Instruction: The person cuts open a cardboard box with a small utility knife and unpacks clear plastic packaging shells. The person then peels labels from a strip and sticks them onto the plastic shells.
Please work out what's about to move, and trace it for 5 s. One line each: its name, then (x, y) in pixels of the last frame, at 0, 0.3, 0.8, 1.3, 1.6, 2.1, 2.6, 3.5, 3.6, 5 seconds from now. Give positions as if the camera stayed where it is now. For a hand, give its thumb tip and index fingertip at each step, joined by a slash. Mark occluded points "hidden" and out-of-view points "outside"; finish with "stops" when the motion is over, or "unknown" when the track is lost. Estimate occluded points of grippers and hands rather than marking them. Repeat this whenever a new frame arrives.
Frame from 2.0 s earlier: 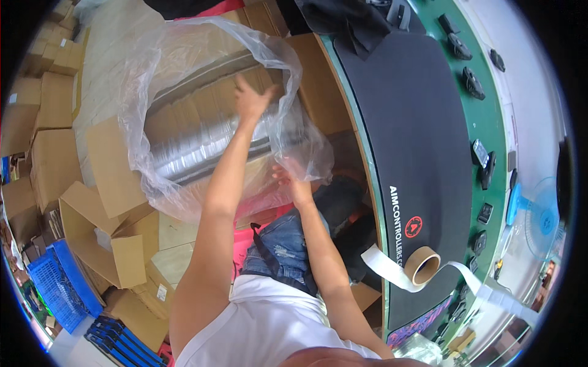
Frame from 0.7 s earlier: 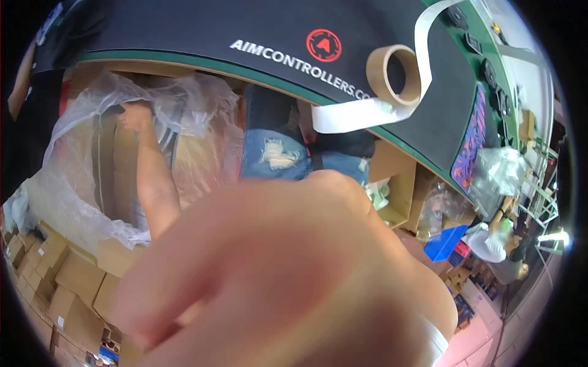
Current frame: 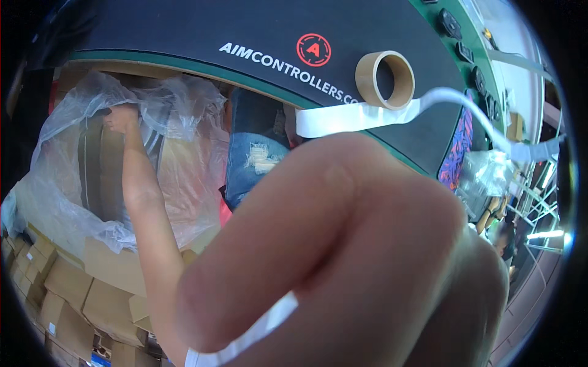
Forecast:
long white label strip: (427, 99) (427, 99) (427, 99) (427, 99) (427, 99) (427, 99) (427, 99) (427, 99) (427, 99) (477, 145)
left hand: (123, 106)/(106, 111) (129, 103)/(112, 107) (129, 101)/(112, 106) (126, 101)/(110, 107) (124, 102)/(108, 109) (120, 106)/(103, 114) (130, 98)/(113, 107) (123, 97)/(109, 114) (125, 97)/(111, 112) (110, 100)/(107, 111)
right hand: (195, 343)/(185, 363) (204, 333)/(193, 357) (232, 344)/outside (256, 313)/(239, 346) (257, 284)/(243, 319) (269, 269)/(258, 301) (277, 237)/(267, 265) (310, 207)/(309, 229) (310, 205)/(309, 227) (450, 132)/(462, 119)

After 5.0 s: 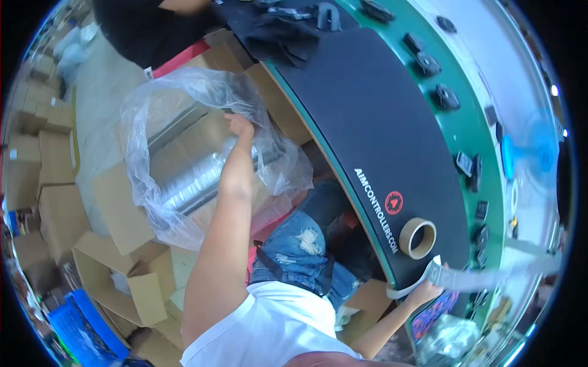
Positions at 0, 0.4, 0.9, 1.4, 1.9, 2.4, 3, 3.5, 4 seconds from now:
stack of clear plastic shells: (246, 147) (224, 141) (377, 358) (437, 298) (444, 249) (427, 242) (465, 242) (431, 220) (452, 235)
long white label strip: (450, 277) (450, 243) (466, 250) (481, 273) (485, 260) (480, 255) (473, 249) stops
brown tape roll: (418, 238) (418, 238) (418, 238) (418, 238) (418, 238) (418, 238) (418, 238) (444, 249) (438, 284)
left hand: (230, 110)/(221, 114) (206, 123)/(176, 100) (359, 303)/(475, 266) (451, 316)/(432, 319) (449, 280)/(435, 284) (433, 280)/(431, 281) (469, 201)/(465, 189) (440, 206)/(436, 191) (463, 218)/(467, 193)
right hand: (434, 262)/(445, 256) (438, 273)/(446, 267) (437, 312)/(443, 306) (423, 326)/(428, 322) (452, 308)/(459, 305) (491, 265)/(505, 247) (488, 231)/(499, 222) (471, 260)/(480, 254) (449, 294)/(465, 284)

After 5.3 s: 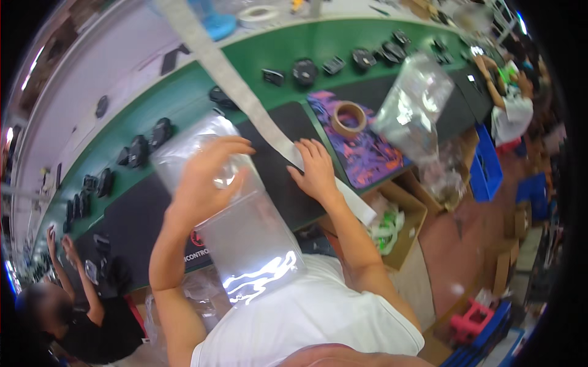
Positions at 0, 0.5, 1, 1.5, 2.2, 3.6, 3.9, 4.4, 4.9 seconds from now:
long white label strip: (271, 133) (248, 130) (275, 125) (234, 117) (235, 139) (240, 153) (249, 147) (270, 128) (274, 135)
left hand: (240, 173)/(242, 156) (267, 156)/(265, 149) (271, 194)/(280, 161) (232, 161)/(241, 131) (241, 196)/(251, 178) (232, 167)/(236, 157) (245, 163)/(246, 158) (275, 143)/(285, 134) (303, 166)/(299, 149)
right hand: (295, 165)/(300, 144) (283, 161)/(288, 149) (297, 192)/(293, 160) (281, 192)/(278, 175) (258, 207)/(263, 185) (241, 187)/(242, 175) (252, 164)/(257, 148) (291, 161)/(297, 135) (309, 156)/(307, 146)

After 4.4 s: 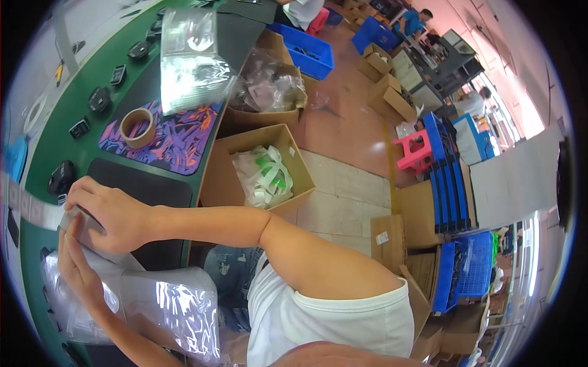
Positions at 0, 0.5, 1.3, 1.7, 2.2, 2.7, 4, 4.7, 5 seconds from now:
long white label strip: (69, 220) (66, 233) (49, 249) (57, 277) (37, 277) hidden (74, 286) (47, 288) (67, 300)
left hand: (68, 238)/(75, 214) (97, 234)/(81, 221) (69, 283)/(50, 271) (72, 296)/(28, 269) (83, 320)/(39, 284) unknown
right hand: (94, 237)/(73, 208) (98, 214)/(93, 204) (65, 260)/(48, 225) (53, 258)/(42, 226) unknown

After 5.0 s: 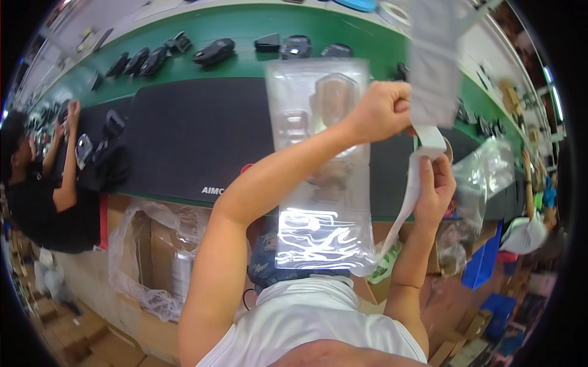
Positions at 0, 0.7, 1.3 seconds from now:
long white label strip: (430, 136) (436, 111) (426, 134)
left hand: (422, 111)/(414, 113) (412, 152)/(438, 148) (416, 154)/(437, 138)

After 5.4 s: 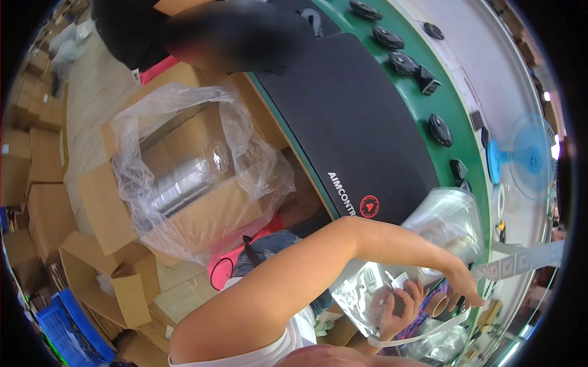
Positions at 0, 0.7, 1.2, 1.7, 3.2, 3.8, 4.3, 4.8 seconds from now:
long white label strip: (478, 280) (481, 305) (486, 280) (495, 282) (477, 290) (506, 347) hidden (493, 294)
square label sticker: hidden hidden hidden hidden hidden (465, 356) (464, 359) (438, 295)
left hand: (480, 306)/(466, 308) (449, 354)/(455, 327) (483, 292)/(488, 291) (478, 289)/(487, 287) (466, 293)/(467, 277) unknown
right hand: (390, 299)/(397, 294) (438, 268)/(447, 266) (442, 288)/(447, 281) (474, 334)/(493, 322) (471, 296)/(474, 297) (463, 361)/(466, 360) (465, 360)/(467, 358) (440, 298)/(444, 297)

